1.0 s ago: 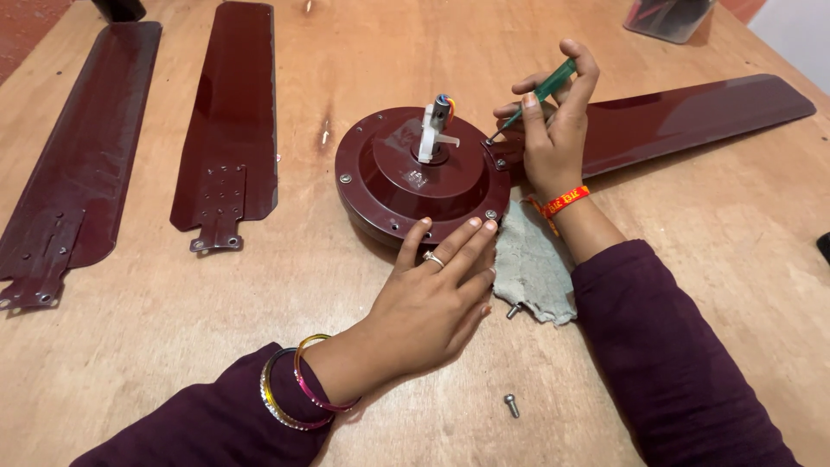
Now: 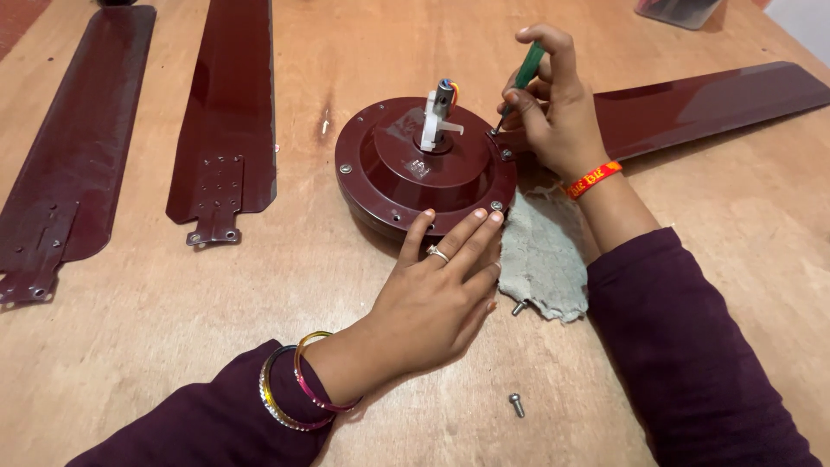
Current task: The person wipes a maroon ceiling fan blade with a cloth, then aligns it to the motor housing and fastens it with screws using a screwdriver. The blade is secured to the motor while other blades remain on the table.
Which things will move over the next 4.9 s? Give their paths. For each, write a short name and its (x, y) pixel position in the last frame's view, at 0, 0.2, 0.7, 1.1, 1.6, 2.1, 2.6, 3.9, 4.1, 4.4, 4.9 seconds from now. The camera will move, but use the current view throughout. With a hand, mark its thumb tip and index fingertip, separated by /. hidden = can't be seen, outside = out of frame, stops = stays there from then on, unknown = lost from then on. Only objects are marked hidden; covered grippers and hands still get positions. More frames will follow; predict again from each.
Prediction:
green-handled screwdriver: (521, 80) (526, 78) (553, 88) (511, 129) (563, 171) (542, 227) (484, 287) (515, 230) (518, 216) (537, 202) (530, 211)
maroon fan blade: (230, 114) (230, 114) (230, 114) (230, 114) (230, 114) (230, 114) (230, 114) (235, 113) (244, 137) (271, 172) (287, 171)
grey cloth: (542, 258) (542, 258) (542, 258) (542, 258) (542, 258) (542, 258) (541, 287) (534, 304) stops
left hand: (491, 302)/(489, 272) (491, 303)/(491, 271) (491, 303)/(493, 266) (477, 278)/(486, 224) (449, 265)/(460, 222) (486, 336)/(493, 278) (465, 341)/(458, 268) (282, 206)/(220, 167) (323, 236)/(241, 186) (415, 329)/(343, 247) (511, 390)/(478, 282)
right hand: (513, 90)/(528, 37) (511, 85)/(537, 37) (552, 79)/(592, 37) (528, 140)/(521, 113) (569, 168)/(568, 156) (529, 224)/(548, 209) (488, 299)/(474, 274) (497, 240)/(515, 223) (507, 226)/(514, 210) (531, 210)/(537, 190) (522, 220)/(521, 191)

